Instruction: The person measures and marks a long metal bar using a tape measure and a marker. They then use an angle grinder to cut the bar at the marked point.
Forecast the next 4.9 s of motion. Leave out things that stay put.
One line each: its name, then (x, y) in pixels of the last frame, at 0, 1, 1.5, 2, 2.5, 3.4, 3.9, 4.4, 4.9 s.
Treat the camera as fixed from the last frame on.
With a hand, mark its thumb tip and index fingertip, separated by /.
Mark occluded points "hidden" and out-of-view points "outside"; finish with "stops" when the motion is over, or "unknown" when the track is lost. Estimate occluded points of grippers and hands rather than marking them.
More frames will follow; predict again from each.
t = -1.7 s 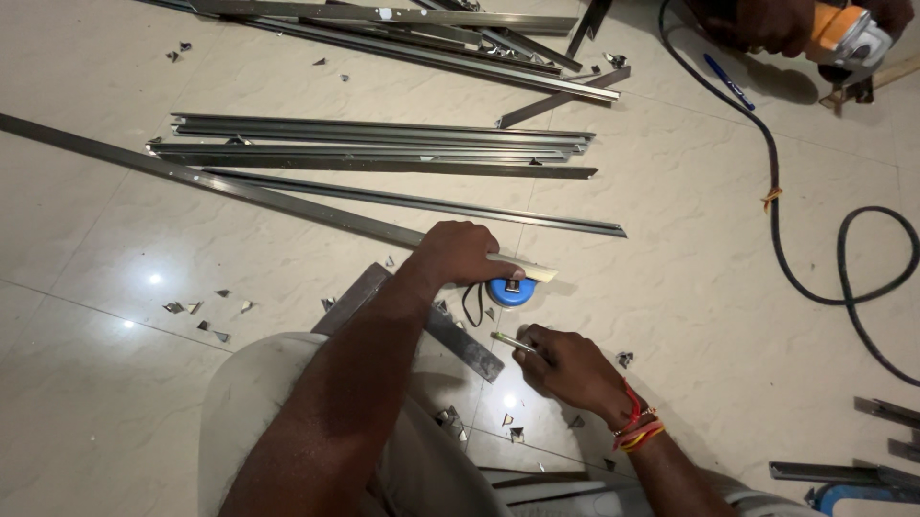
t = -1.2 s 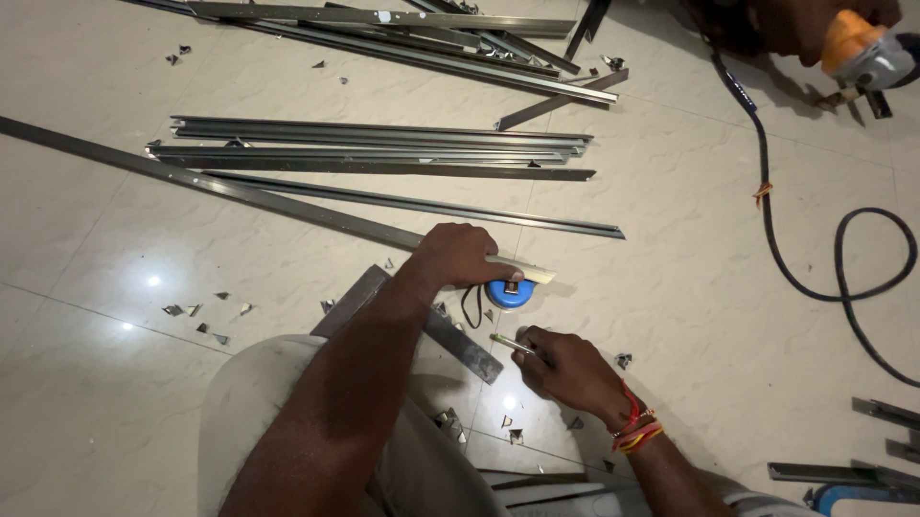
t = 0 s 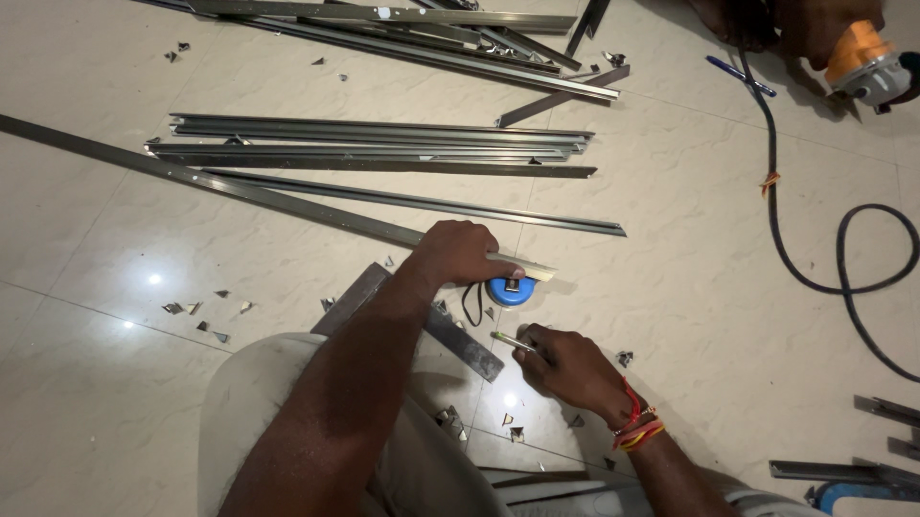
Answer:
long grey metal bar: (273, 200) (275, 201) (274, 200) (275, 201) (274, 201) (274, 201) (274, 201) (298, 208) (300, 206)

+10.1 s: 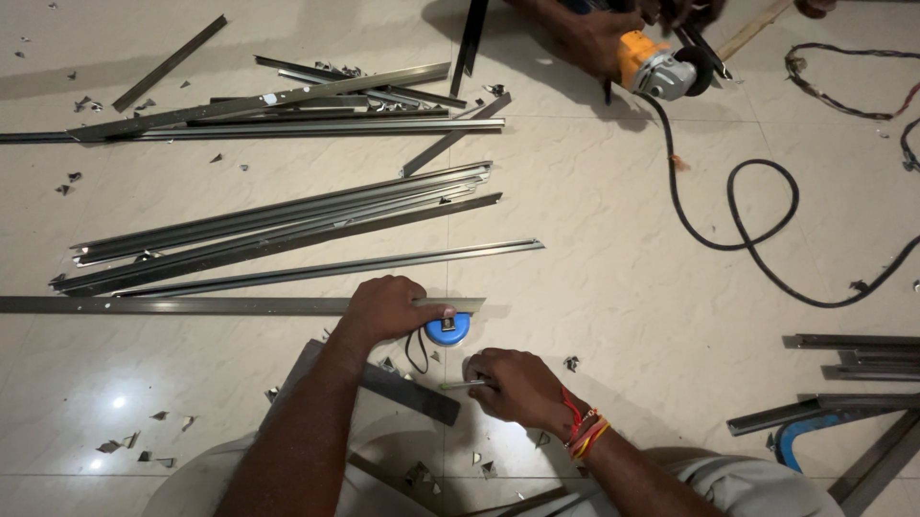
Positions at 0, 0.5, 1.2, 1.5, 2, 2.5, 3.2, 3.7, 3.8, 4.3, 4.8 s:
long grey metal bar: (218, 306) (219, 306) (220, 306) (220, 306) (220, 305) (220, 305) (220, 305) (220, 306) (219, 305) (187, 305) (192, 306)
slim marker pen: (474, 382) (474, 383) (475, 383) (475, 383) (474, 382) (475, 382) (475, 383) (475, 383) (475, 383) (474, 382) (479, 343)
right hand: (472, 396)/(474, 384) (472, 398)/(475, 385) (472, 397)/(474, 384) (471, 395)/(474, 385) (471, 396)/(476, 385) (470, 395)/(476, 384) (471, 397)/(476, 386) (470, 396)/(475, 386) (471, 397)/(476, 385) (471, 394)/(473, 382) (481, 350)/(475, 337)

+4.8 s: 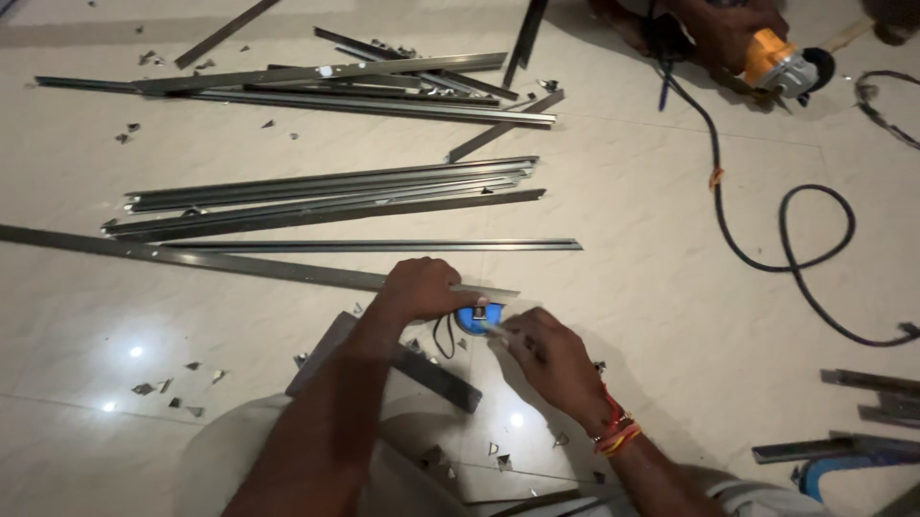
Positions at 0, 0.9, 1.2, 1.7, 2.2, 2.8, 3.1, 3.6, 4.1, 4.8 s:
slim marker pen: (507, 335) (503, 343) (503, 348) stops
right hand: (509, 342)/(504, 328) (501, 350)/(503, 337) (499, 354)/(503, 344) (499, 355)/(502, 346) stops

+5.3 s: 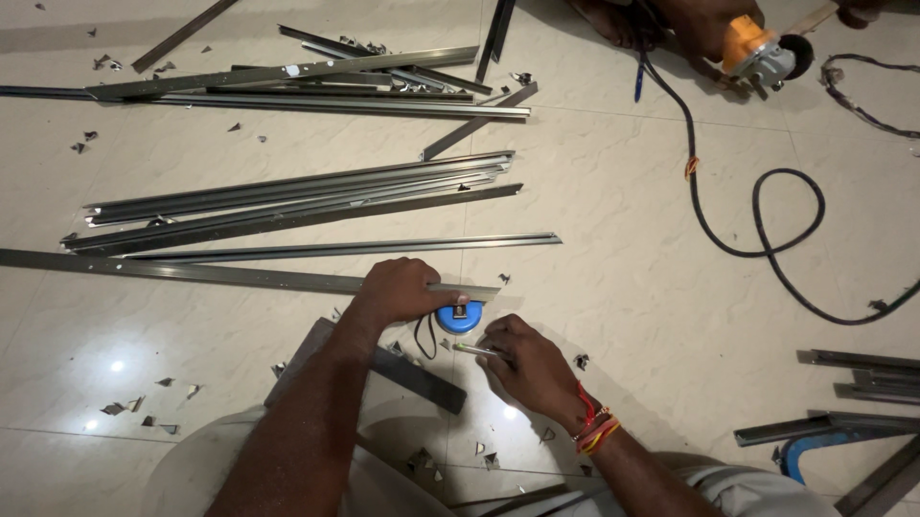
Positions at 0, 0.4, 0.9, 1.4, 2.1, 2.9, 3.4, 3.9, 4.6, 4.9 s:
long grey metal bar: (218, 274) (220, 273) (219, 275) (220, 274) (219, 272) (213, 278) (210, 277) (201, 275) stops
slim marker pen: (486, 352) (487, 352) (486, 352) (487, 352) (481, 354) (468, 386) (475, 380) stops
right hand: (481, 361)/(485, 343) (480, 361)/(485, 343) (479, 361)/(484, 344) (480, 361)/(486, 342) (477, 364)/(478, 350) (475, 370)/(473, 354) (471, 367)/(470, 358) (474, 361)/(470, 355) (473, 355)/(470, 349) (481, 350)/(479, 345)

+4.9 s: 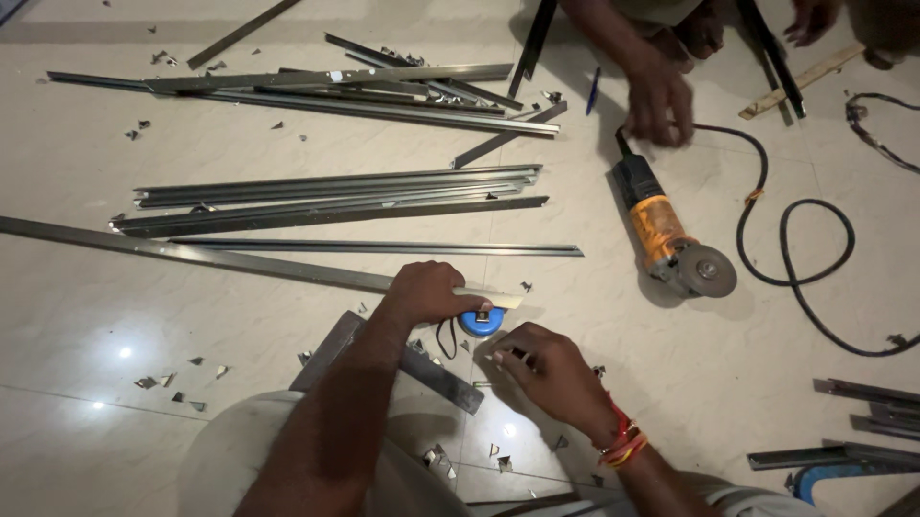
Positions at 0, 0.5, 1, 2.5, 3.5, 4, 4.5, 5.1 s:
long grey metal bar: (241, 263) (251, 256) (263, 254) (245, 267) (228, 268) (228, 268) (229, 271) (249, 269)
orange and black angle grinder: (654, 220) (656, 219) (652, 219) (681, 305) (670, 288) (668, 305) (671, 306) (613, 324)
left hand: (488, 308)/(455, 301) (488, 311)/(451, 305) (487, 314)/(447, 316) (477, 313)/(450, 306) (627, 438)/(642, 334) (633, 452)/(671, 351) (508, 300)/(493, 269) (499, 309)/(469, 292)
right hand: (501, 355)/(499, 350) (582, 188)/(602, 168) (620, 183)/(612, 171) (683, 319)/(689, 330) (699, 265)/(637, 275) (683, 297)/(638, 286) (652, 305)/(646, 306) (594, 343)/(600, 320)

